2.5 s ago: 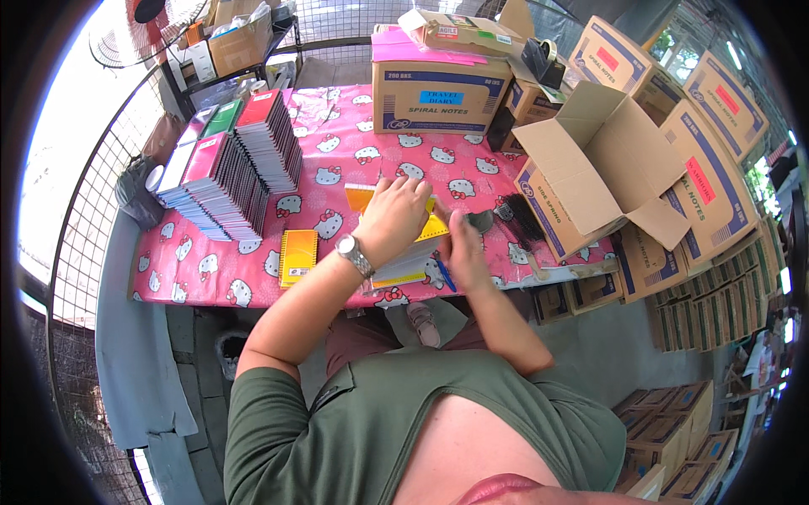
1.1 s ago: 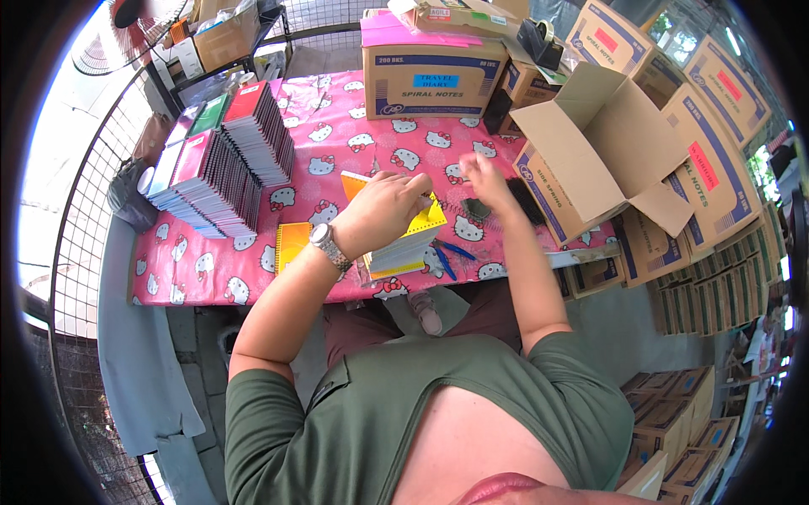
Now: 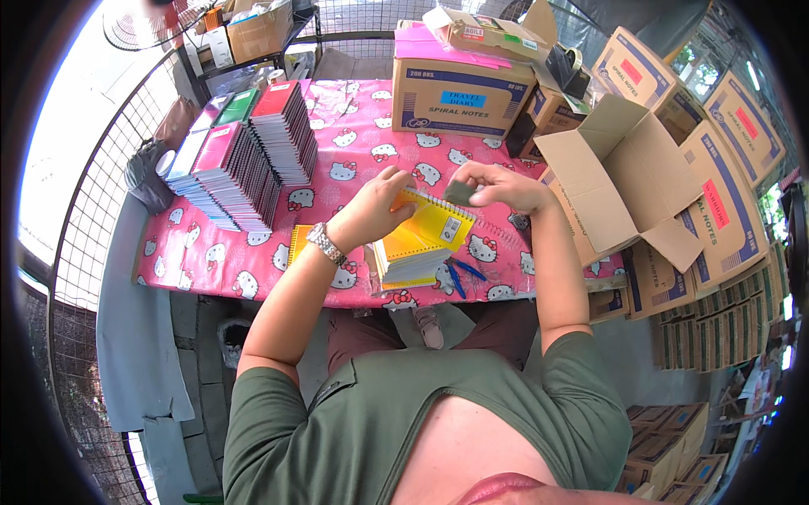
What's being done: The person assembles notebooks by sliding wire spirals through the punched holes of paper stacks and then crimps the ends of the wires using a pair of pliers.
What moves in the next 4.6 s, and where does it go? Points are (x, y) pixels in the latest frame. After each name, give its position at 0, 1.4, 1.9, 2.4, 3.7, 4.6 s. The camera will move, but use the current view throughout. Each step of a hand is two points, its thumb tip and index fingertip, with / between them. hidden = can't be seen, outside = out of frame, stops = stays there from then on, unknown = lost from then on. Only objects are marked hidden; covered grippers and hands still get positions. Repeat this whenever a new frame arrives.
blue-handled pliers: (459, 270) (453, 270) (434, 233) (440, 233) (451, 269) (451, 269)
dark green rubber pad: (459, 192) (523, 262) (523, 262) (523, 262) (523, 262) hidden
small yellow notebook: (434, 220) (447, 198) (452, 202) (446, 185) (308, 249) (308, 249)
small yellow notebook: hidden (421, 237) (421, 237) (421, 237) (417, 224) (416, 205)
black wire spiral: (463, 215) (450, 181) (453, 188) (447, 180) (292, 249) (292, 249)
left hand: (412, 206)/(412, 188) (415, 191)/(412, 192) (419, 207)/(418, 199) (413, 207)/(415, 194) (440, 246)/(441, 236) (444, 208)/(441, 199)
right hand: (481, 201)/(460, 185) (455, 283)/(467, 260) (443, 261)/(456, 220) (448, 264)/(452, 225) (461, 243)/(464, 235) (473, 219)/(469, 202)

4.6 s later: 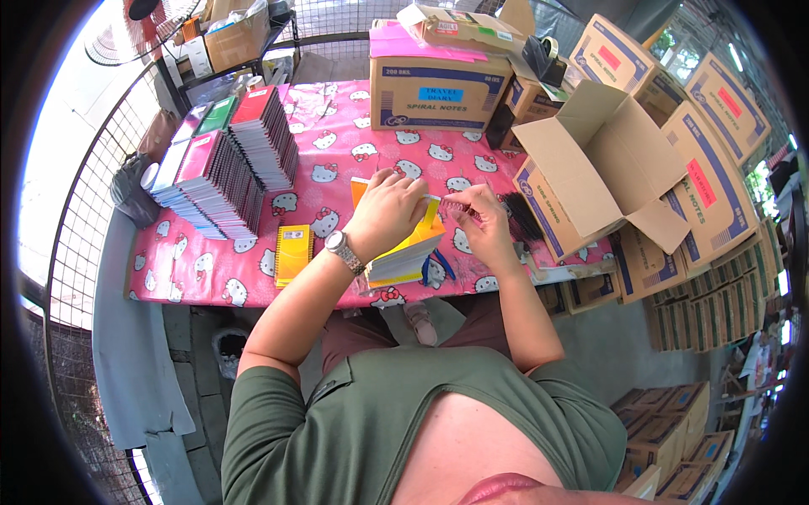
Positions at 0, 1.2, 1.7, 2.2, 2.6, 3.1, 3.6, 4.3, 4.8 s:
dark green rubber pad: hidden hidden (504, 252) (458, 201) (458, 191) (445, 183) (444, 182) (424, 172) hidden
small yellow notebook: (394, 199) (400, 201) (404, 209) (401, 207) (401, 211) (412, 214) (422, 214) (418, 215) (424, 190)
black wire spiral: (460, 207) (463, 209) (475, 211) (465, 231) (465, 222) (452, 212) (445, 203) (431, 202) (423, 173)
left hand: (424, 202)/(421, 193) (434, 209)/(432, 198) (435, 220)/(435, 207) (423, 218)/(415, 199) (426, 219)/(415, 198) (420, 213)/(411, 188) (403, 199)/(395, 185) (404, 201)/(394, 183) (396, 189)/(393, 182)
right hand: (454, 212)/(448, 194) (455, 218)/(453, 196) (501, 228)/(515, 225) (474, 204)/(443, 194) (470, 190)/(439, 192) (456, 191)/(435, 186) (446, 190)/(426, 183) (432, 177)/(414, 174) (460, 247)/(484, 227)

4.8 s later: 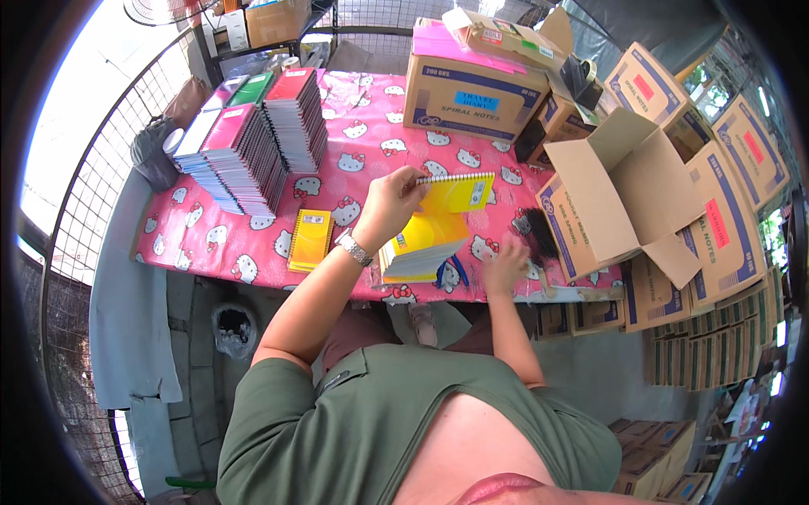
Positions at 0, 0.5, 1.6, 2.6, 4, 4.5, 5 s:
blue-handled pliers: (451, 268) (495, 236) (478, 252) (466, 269) stops
small yellow notebook: (455, 193) (461, 195) (314, 233) stops
stack of unbound yellow notebooks: (423, 241) (423, 241) (423, 241) (426, 224) (410, 211) (423, 187) (405, 204)
black wire spiral: (456, 177) (463, 182) (331, 235) stops
left hand: (427, 188)/(425, 181) (434, 196)/(430, 184) (336, 177)/(335, 177) (424, 198)/(428, 208) (405, 183)/(408, 183) (383, 183)/(386, 181) (368, 192)/(378, 191)
right hand: (478, 255)/(503, 239) (481, 261)/(493, 226) (472, 263)/(481, 240) (450, 246)/(454, 223) (451, 248)/(447, 226) (473, 187)/(451, 191) (443, 194)/(436, 195)

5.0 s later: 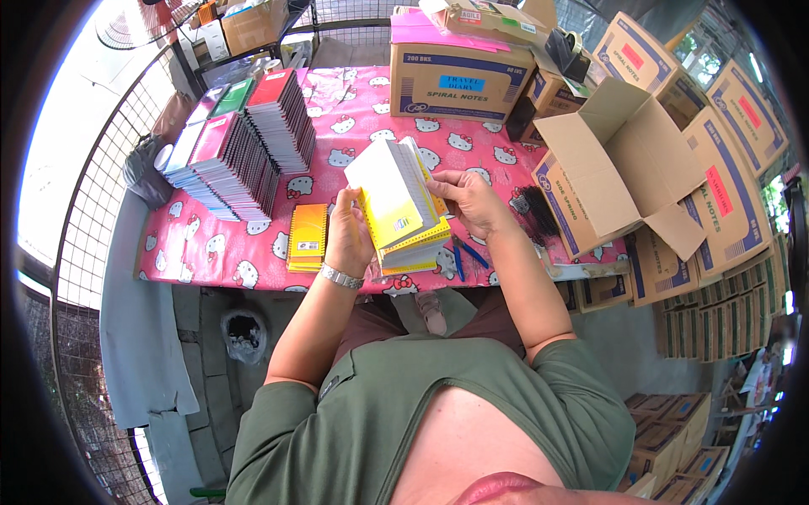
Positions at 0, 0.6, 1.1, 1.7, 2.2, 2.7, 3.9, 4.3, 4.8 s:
dark green rubber pad: (514, 236) (514, 236) (514, 236) (514, 236) (514, 236) hidden (485, 185) (460, 185) (482, 224)
small yellow notebook: (423, 177) (437, 172) (403, 164) (397, 201) (399, 199) (402, 198) (421, 212) (433, 212) (433, 209)
stack of unbound yellow notebooks: (391, 194) (404, 209) (416, 234) stops
black wire spiral: hidden hidden hidden (519, 206) (492, 180) (475, 208) (485, 216) (481, 216) (472, 201)
left hand: (356, 187)/(366, 184) (392, 209)/(359, 203) (407, 175)/(390, 158) (416, 212)/(425, 196) (433, 207)/(433, 196) (437, 204)/(435, 195) (426, 212)/(417, 193) (422, 204)/(420, 185) (412, 201)/(406, 181)
right hand: (431, 181)/(425, 182) (461, 179)/(454, 177) (410, 213)/(413, 198) (511, 225)/(519, 222) (498, 187)/(491, 175) (469, 210)/(466, 198) (503, 199)/(489, 188) (487, 184)/(458, 179) (471, 225)/(485, 208)

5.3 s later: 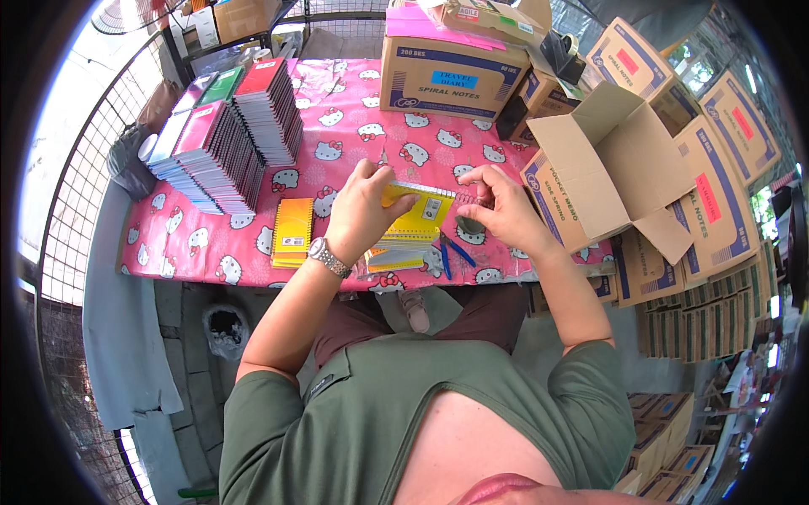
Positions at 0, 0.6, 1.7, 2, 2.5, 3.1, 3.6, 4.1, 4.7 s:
blue-handled pliers: (451, 251) (451, 251) (451, 251) (451, 251) (451, 251) (446, 252) (422, 216) (469, 214) (448, 254)
dark green rubber pad: (470, 225) (470, 225) (447, 192) (448, 175) (435, 173) (471, 212) stops
small yellow notebook: (415, 207) (420, 208) (423, 213) (420, 207) (421, 207) (421, 179) (434, 180) (337, 160) (292, 223)
black wire spiral: (455, 196) (448, 193) (448, 205) (442, 200) (432, 194) (421, 161) (434, 168) (320, 147) (309, 223)
left hand: (413, 199)/(391, 183) (417, 197)/(392, 183) (415, 206)/(401, 182) (402, 198)/(394, 178) (405, 195)/(396, 176) (392, 178)/(389, 182) (403, 194)/(406, 174) (305, 180)/(303, 168) (396, 225)/(395, 201)
right hand: (463, 198)/(464, 193) (462, 202)/(456, 186) (470, 194)/(441, 178) (472, 178)/(435, 166) (448, 187)/(425, 169) (440, 265)/(456, 243) (428, 242)/(436, 200) (460, 223)/(468, 195) (510, 221)/(515, 214)

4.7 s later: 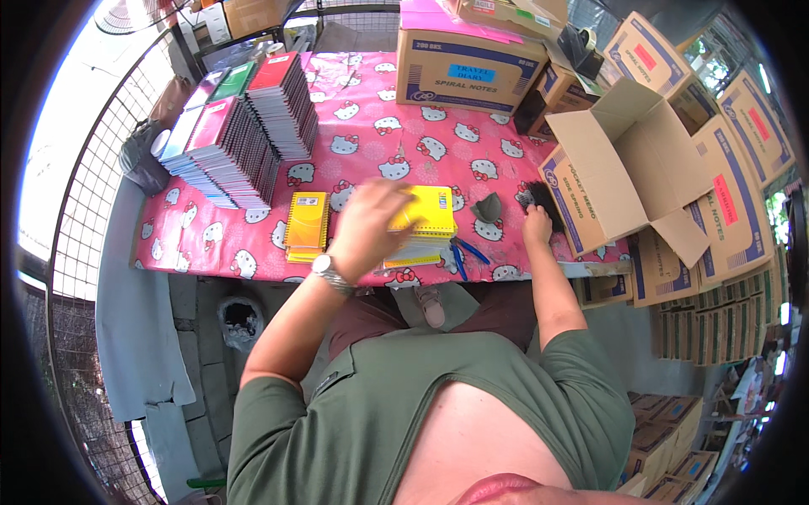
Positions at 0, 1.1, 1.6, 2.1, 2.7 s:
dark green rubber pad: (488, 208) hidden hidden hidden (483, 167)
small yellow notebook: (421, 210) (410, 182) (410, 181) (407, 185) (416, 192)
black wire spiral: (530, 202) (480, 195) (477, 191) (476, 197) (484, 207)
left hand: (412, 222)/(411, 198) (437, 194)/(435, 184) (438, 190)/(435, 181) (437, 206)/(442, 189) (426, 199)/(421, 179)
right hand: (525, 216)/(530, 209) (466, 210)/(457, 196) (465, 193)/(458, 179) (464, 203)/(463, 177) (513, 172)/(477, 154)

